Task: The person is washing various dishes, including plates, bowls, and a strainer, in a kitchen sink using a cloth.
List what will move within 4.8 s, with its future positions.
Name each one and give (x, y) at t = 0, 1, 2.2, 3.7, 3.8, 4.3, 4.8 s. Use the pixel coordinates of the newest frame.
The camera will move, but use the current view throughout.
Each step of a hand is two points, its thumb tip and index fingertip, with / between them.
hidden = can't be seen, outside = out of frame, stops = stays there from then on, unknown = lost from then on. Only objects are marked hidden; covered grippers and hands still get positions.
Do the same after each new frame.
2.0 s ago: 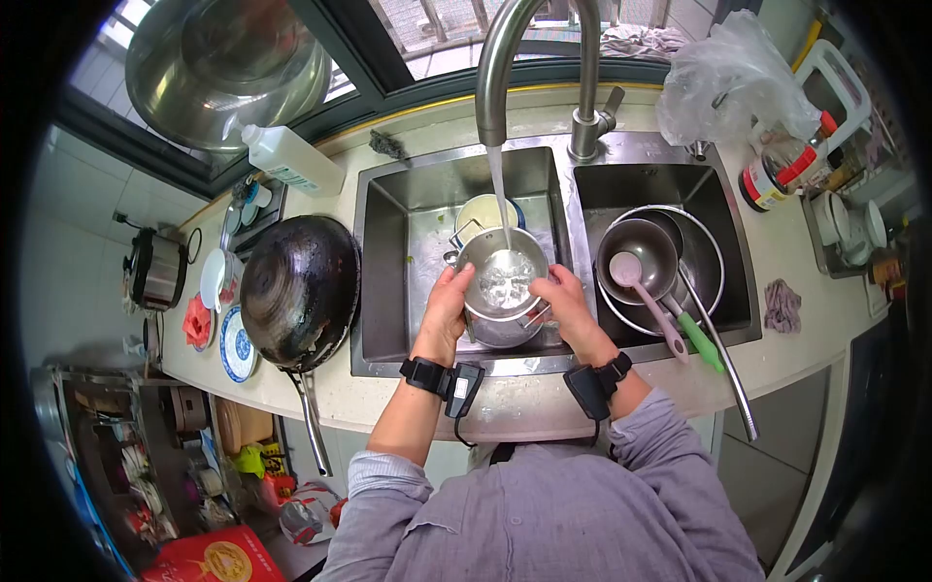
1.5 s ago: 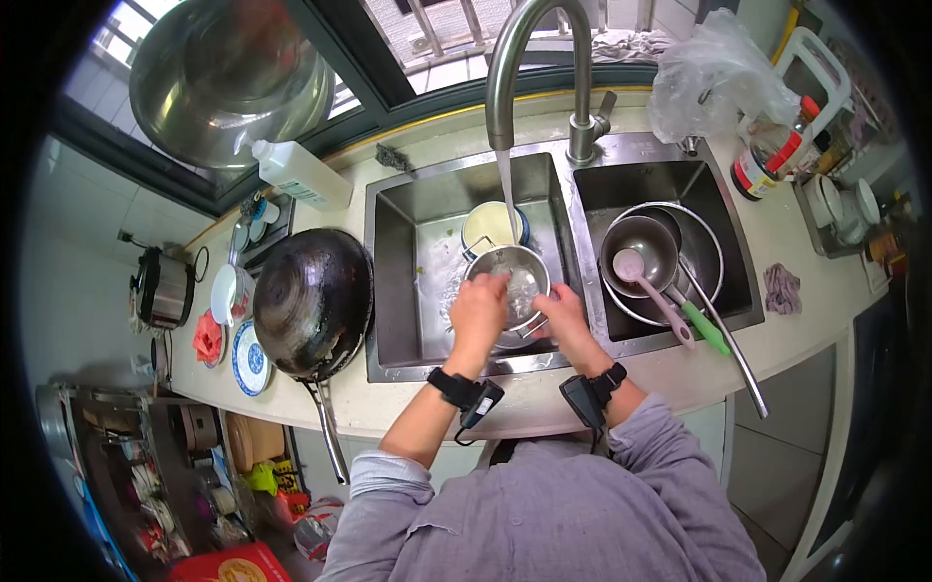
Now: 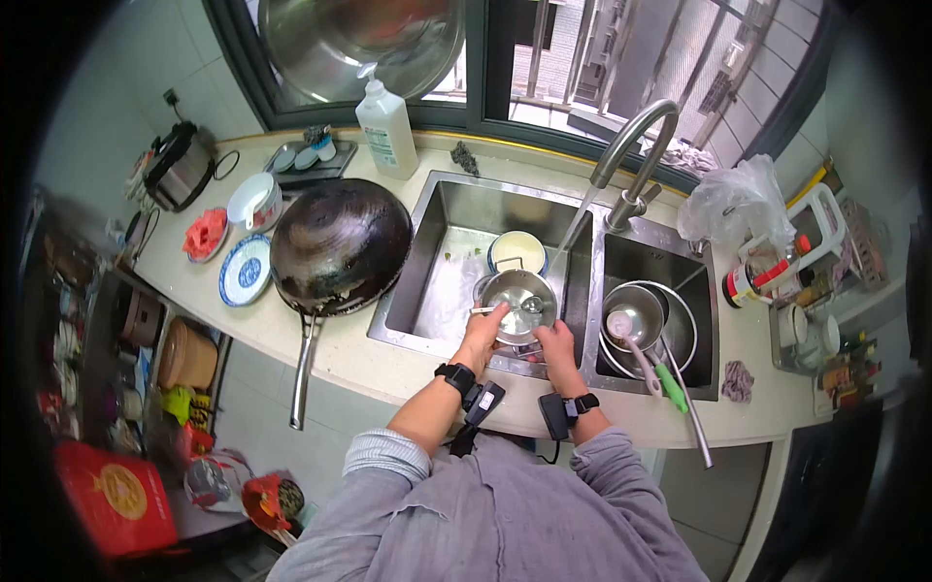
small steel pot with wire handles: (518, 306) (525, 305) (532, 280) (553, 278) (560, 279) (547, 262) (543, 267)
small metal spoon: (504, 308) (503, 311) hidden hidden hidden (557, 285) (539, 289)
purple dishcloth: hidden hidden (564, 294) (541, 331) stops
left hand: (508, 304)/(498, 297) (501, 297)/(497, 294) (532, 299)/(531, 301) (552, 269)/(555, 278) (562, 276)/(561, 280) (562, 276)/(556, 277) (552, 302)/(554, 297)
right hand: (536, 328)/(537, 322) (544, 325)/(546, 316) (567, 276)/(562, 277) (595, 260)/(595, 259) (618, 238)/(619, 237) (655, 184)/(659, 184) (634, 211)/(630, 213)

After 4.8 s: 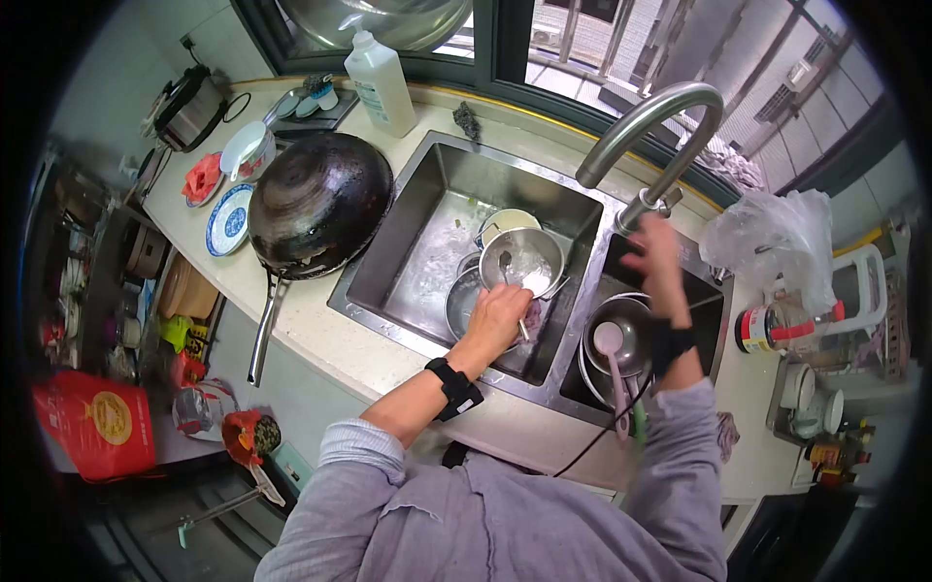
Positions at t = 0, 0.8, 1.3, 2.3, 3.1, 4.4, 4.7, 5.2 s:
small steel pot with wire handles: (521, 263) (499, 287) (495, 293) (421, 259) (400, 262) (476, 311) (492, 285) (508, 308)
left hand: (524, 306)/(527, 301) (475, 338)/(479, 329) (469, 298)/(471, 269) (415, 274)/(401, 241) (400, 281)/(389, 249) (468, 312)/(483, 312) (486, 296)/(499, 303) (496, 311)/(502, 317)
right hand: (647, 217)/(644, 217) (515, 315)/(519, 295) (510, 315)/(512, 312) (442, 200)/(446, 182) (384, 8)/(386, 13) (483, 299)/(489, 277) (534, 290)/(516, 270) (553, 287)/(520, 280)

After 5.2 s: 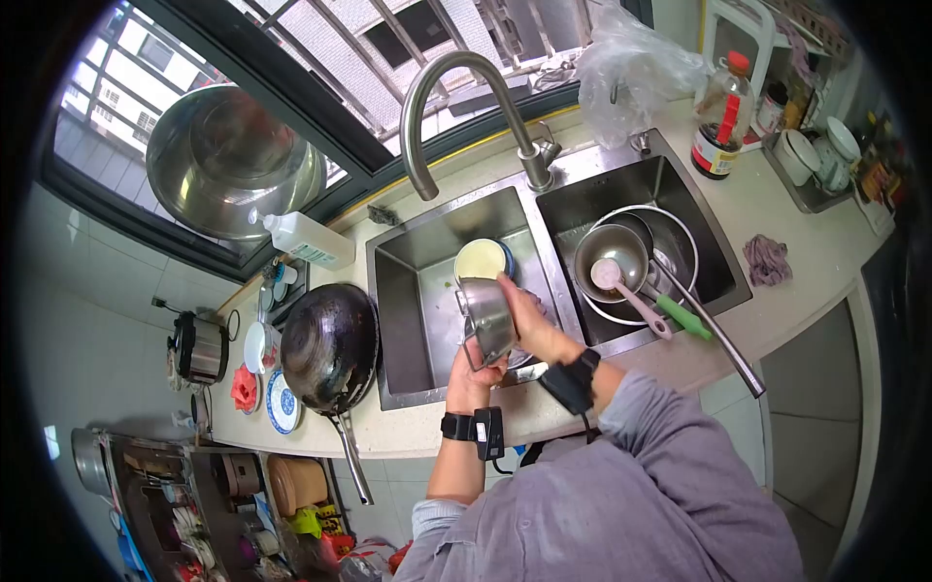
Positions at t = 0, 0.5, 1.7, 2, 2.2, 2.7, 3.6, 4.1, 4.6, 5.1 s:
small steel pot with wire handles: (486, 317) (484, 315) (498, 325) (495, 326) (496, 330) (445, 323) (456, 324) (461, 315) (483, 318) (466, 299)
small metal spoon: hidden (463, 338) (476, 345) (470, 344) (470, 350) hidden hidden hidden hidden (435, 332)
purple dishcloth: (533, 306) (533, 306) (533, 306) (533, 306) (533, 306) (533, 306) (442, 313) (489, 313) (499, 295) (527, 351)
left hand: (486, 327)/(492, 327) (465, 320)/(458, 313) (487, 327)/(486, 327) (486, 331)/(484, 325) (494, 341)/(498, 342) (451, 338)/(462, 335) (459, 334)/(464, 326) (473, 325)/(483, 319) (490, 331)/(501, 326) (470, 325)/(466, 317)
right hand: (497, 277)/(474, 292) (507, 313)/(499, 295) (529, 311)/(521, 289) (530, 311)/(528, 304) (508, 301)/(506, 297) (489, 303)/(493, 308) (459, 323)/(446, 301) (486, 308)/(482, 292) (493, 281)/(490, 283) (509, 259)/(508, 256)

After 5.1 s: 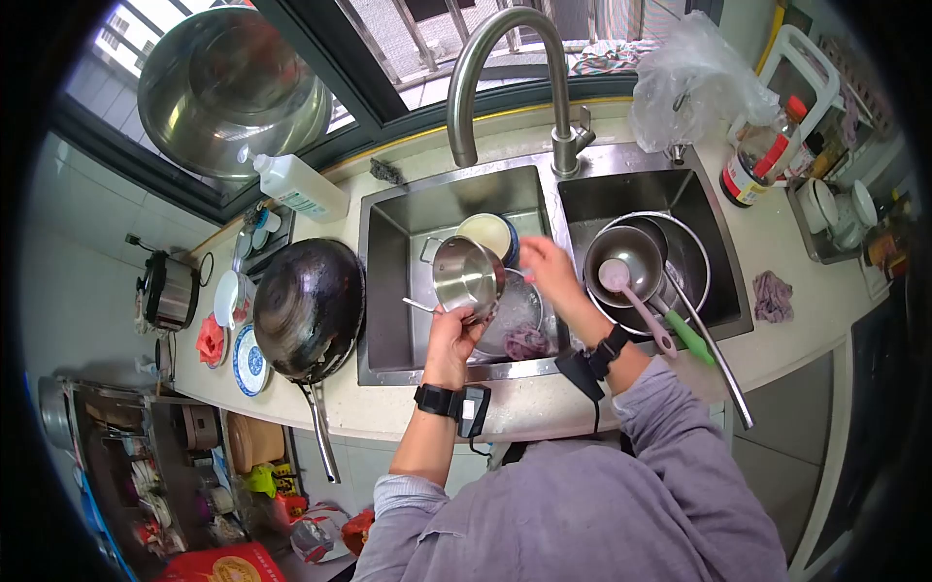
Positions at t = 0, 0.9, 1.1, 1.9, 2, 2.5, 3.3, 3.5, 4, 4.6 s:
small steel pot with wire handles: (467, 278) (496, 251) (495, 251) (496, 267) (496, 270) (501, 274) (502, 290) (499, 291) (494, 292) (514, 262)
small metal spoon: (430, 308) hidden hidden (449, 277) (444, 272) (474, 283) (468, 298) (465, 302) (460, 302) hidden
left hand: (469, 307)/(464, 297) (496, 276)/(517, 271) (497, 275)/(519, 271) (465, 278)/(458, 267) (456, 273)/(448, 263) (485, 287)/(486, 279) (484, 285)/(481, 280) (482, 289)/(473, 281) (473, 294)/(469, 291) (496, 262)/(491, 259)
right hand: (525, 244)/(523, 240) (588, 107)/(594, 103) (519, 214)/(514, 197) (518, 264)/(511, 250) (521, 267)/(511, 254) (532, 268)/(522, 252) (525, 263)/(534, 263) (521, 262)/(527, 254) (491, 317)/(492, 310) (502, 228)/(500, 233)

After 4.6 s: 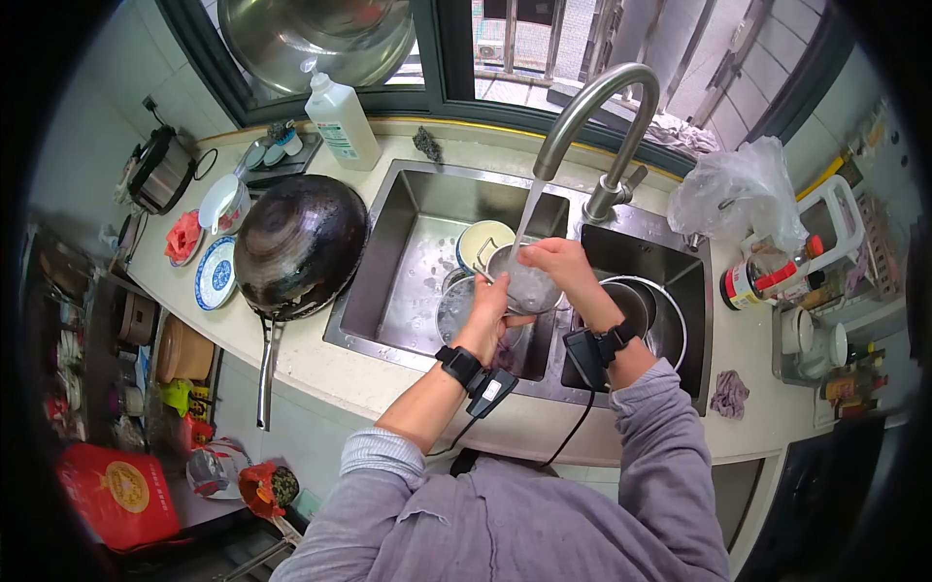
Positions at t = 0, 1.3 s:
left hand: (508, 272)/(501, 268) (503, 280)/(518, 280)
right hand: (530, 244)/(523, 248) (636, 170)/(646, 164)

